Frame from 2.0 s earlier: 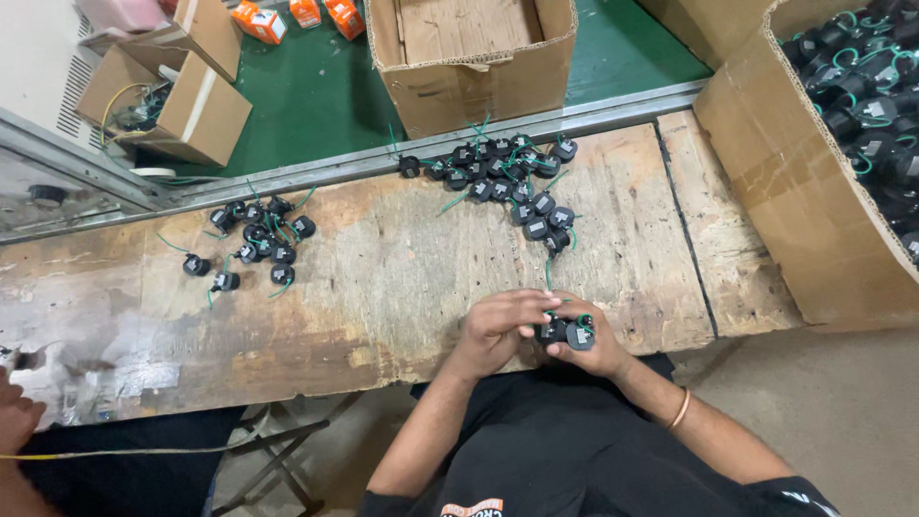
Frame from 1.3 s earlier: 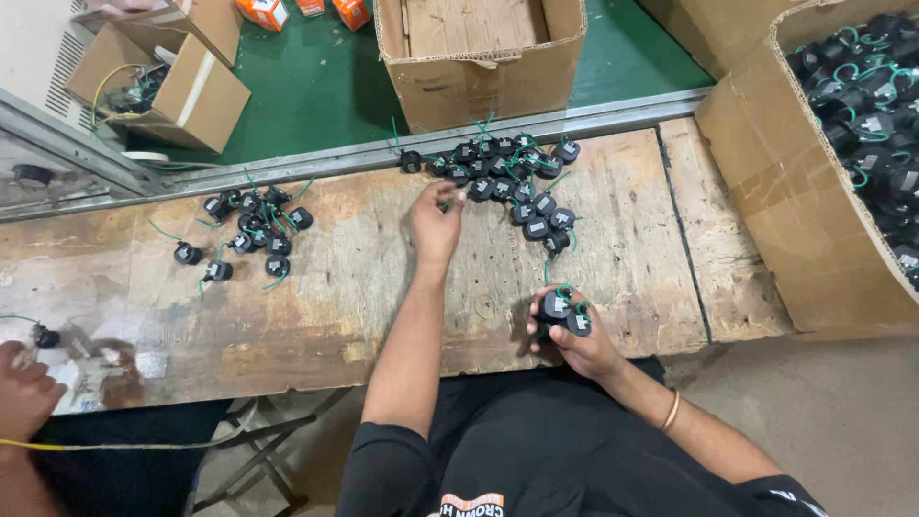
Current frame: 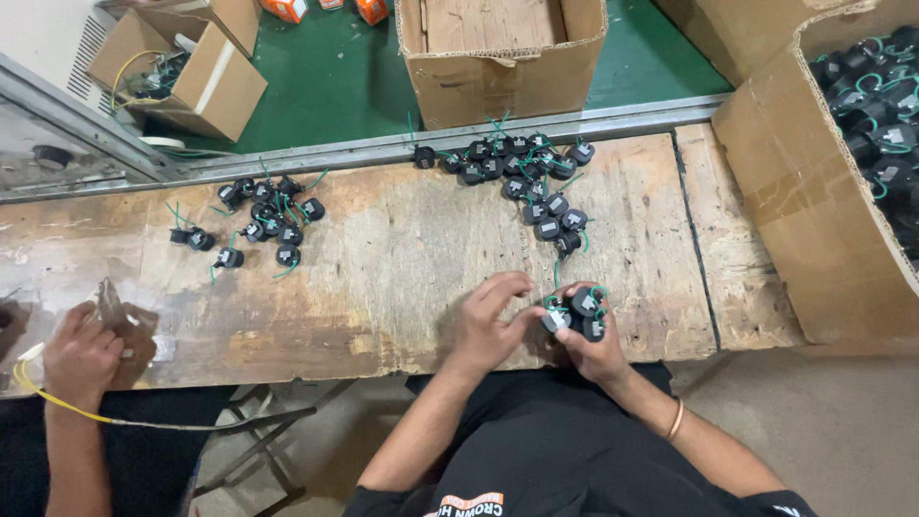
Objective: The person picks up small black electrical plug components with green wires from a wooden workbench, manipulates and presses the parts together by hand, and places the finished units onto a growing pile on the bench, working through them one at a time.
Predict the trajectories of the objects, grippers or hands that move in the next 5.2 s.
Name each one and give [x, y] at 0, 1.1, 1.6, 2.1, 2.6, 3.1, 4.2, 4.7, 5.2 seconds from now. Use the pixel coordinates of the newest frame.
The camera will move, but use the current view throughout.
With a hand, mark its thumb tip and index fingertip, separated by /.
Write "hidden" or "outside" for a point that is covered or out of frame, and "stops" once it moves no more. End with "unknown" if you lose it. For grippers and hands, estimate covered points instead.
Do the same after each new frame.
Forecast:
cluster of black plug components: [269, 217] [436, 227] [490, 223] stops
pair of black plug components: [192, 238] [192, 238] [192, 238] [214, 212] [457, 163] hidden hidden hidden hidden
black plug with green wire: hidden [420, 275] [449, 298] [449, 298] [449, 298] [444, 293] [524, 343] [527, 337] [535, 339]
left hand: [534, 306]/[518, 288] [458, 192]/[442, 162] [371, 251]/[359, 235] [240, 179]/[192, 171] [404, 254]/[403, 236] [447, 298]/[448, 283] [515, 333]/[511, 323] [519, 336]/[518, 324] [535, 338]/[522, 328]
right hand: [560, 330]/[572, 293] [583, 308]/[588, 299] [534, 354]/[529, 345] [527, 346]/[522, 338] [533, 346]/[528, 336] [524, 355]/[520, 349] [523, 355]/[518, 326] [525, 352]/[525, 326] [531, 351]/[528, 323]

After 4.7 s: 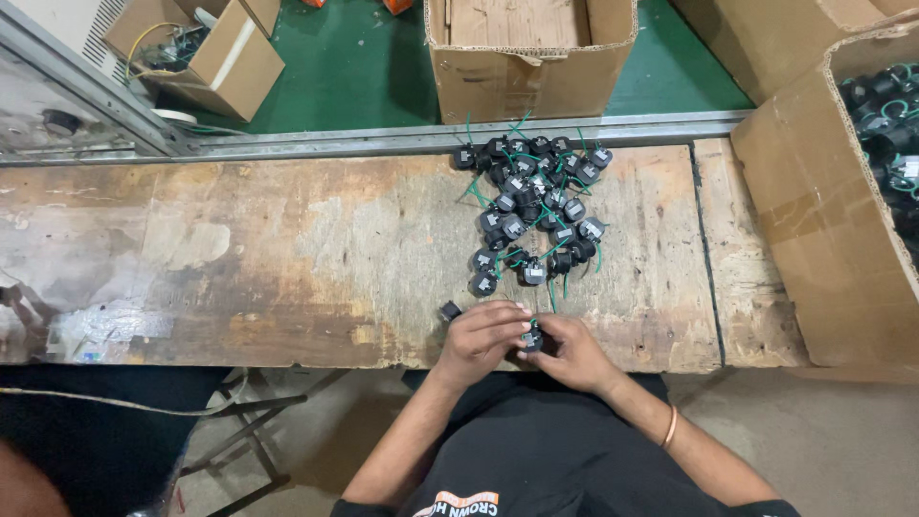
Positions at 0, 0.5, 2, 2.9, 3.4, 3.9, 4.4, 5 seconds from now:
black plug with green wire: [530, 339] [537, 341] [535, 348] [551, 329] [552, 332] [551, 330] [552, 344] [557, 334]
black plug with green wire: [482, 283] [482, 283] [482, 283] [482, 283] [473, 298] [503, 344] [536, 349] [572, 348]
left hand: [521, 338]/[522, 326] [538, 341]/[525, 329] [525, 339]/[533, 328] [479, 292]/[469, 279] [477, 305]/[473, 289] [496, 334]/[495, 324] [523, 351]/[523, 343] [484, 308]/[472, 282]
right hand: [525, 355]/[527, 328] [531, 354]/[530, 325] [526, 364]/[523, 332] [534, 345]/[531, 315] [534, 342]/[526, 329] [526, 355]/[527, 318] [528, 367]/[524, 341] [527, 361]/[543, 346]

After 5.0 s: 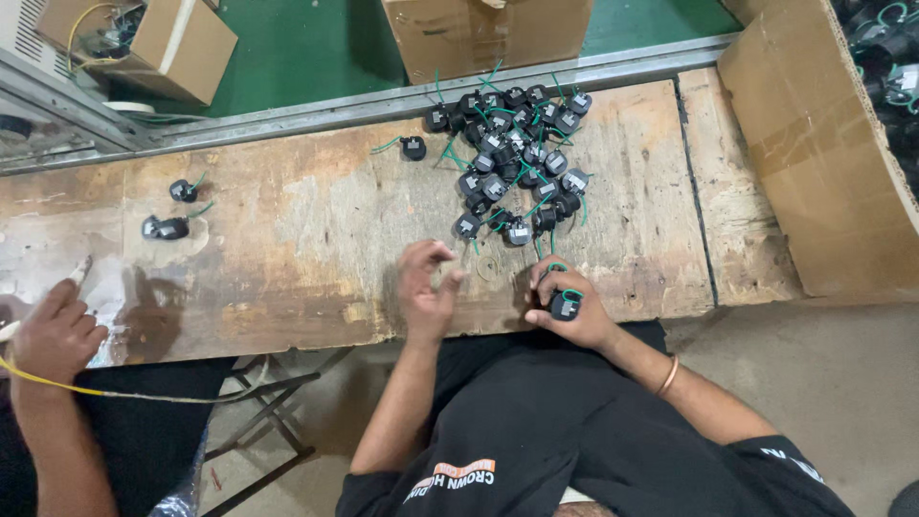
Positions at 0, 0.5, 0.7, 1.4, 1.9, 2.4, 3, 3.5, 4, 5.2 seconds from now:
black plug with green wire: [564, 304] [565, 300] [549, 311] [553, 307] [580, 277] [573, 275] [567, 292] [590, 269] [591, 267] [577, 287]
black plug with green wire: [465, 227] [453, 266] [521, 307] [524, 305] [552, 277] [543, 263] [541, 280] [575, 252] [578, 250] [567, 265]
black plug with green wire: [478, 204] [478, 204] [478, 204] [478, 204] [480, 215] [513, 300] [523, 293] [548, 266] [551, 264] [537, 265]
black plug with green wire: [517, 233] [517, 233] [517, 233] [517, 233] [517, 233] [517, 233] [517, 233] [521, 235] [521, 235] [530, 291]
left hand: [474, 273]/[460, 249] [442, 255]/[442, 246] [519, 290]/[520, 283] [488, 269]/[477, 254] [490, 241]/[492, 214] [499, 269]/[508, 264] [518, 279]/[502, 282] [501, 234]/[507, 223] [504, 236]/[506, 220] [523, 273]/[507, 268]
right hand: [523, 321]/[538, 305] [526, 318]/[521, 281] [520, 330]/[516, 282] [525, 328]/[522, 294] [566, 291]/[543, 266] [553, 287]/[537, 253] [530, 305]/[535, 268] [572, 270]/[559, 237] [575, 268]/[562, 235] [547, 296]/[555, 255]

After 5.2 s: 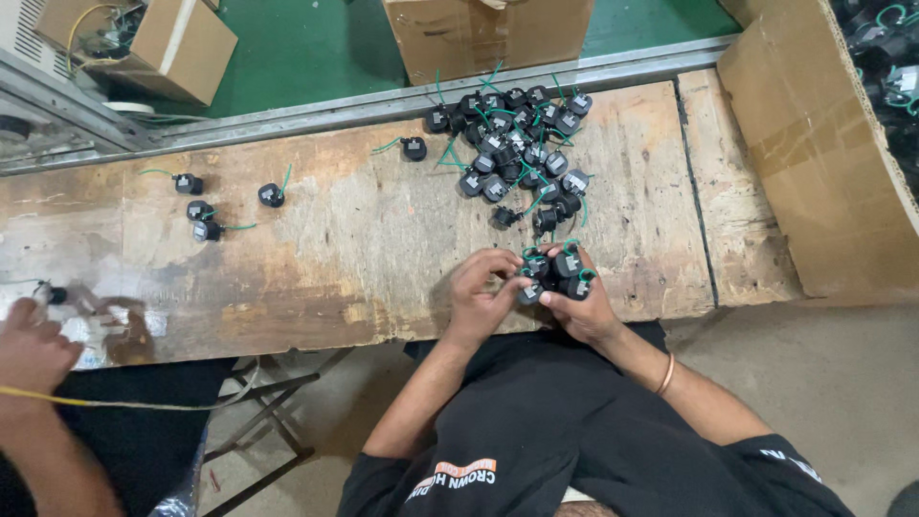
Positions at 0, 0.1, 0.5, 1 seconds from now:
black plug with green wire: [530, 292] [547, 280] [538, 286] [533, 295]
black plug with green wire: [503, 218] [503, 218] [494, 224] [532, 269]
left hand: [524, 273]/[508, 269] [504, 245]/[495, 236] [502, 230]/[494, 207] [537, 280]/[537, 267]
right hand: [547, 296]/[555, 256] [565, 284]/[563, 246] [557, 289]/[555, 246] [539, 303]/[536, 238]

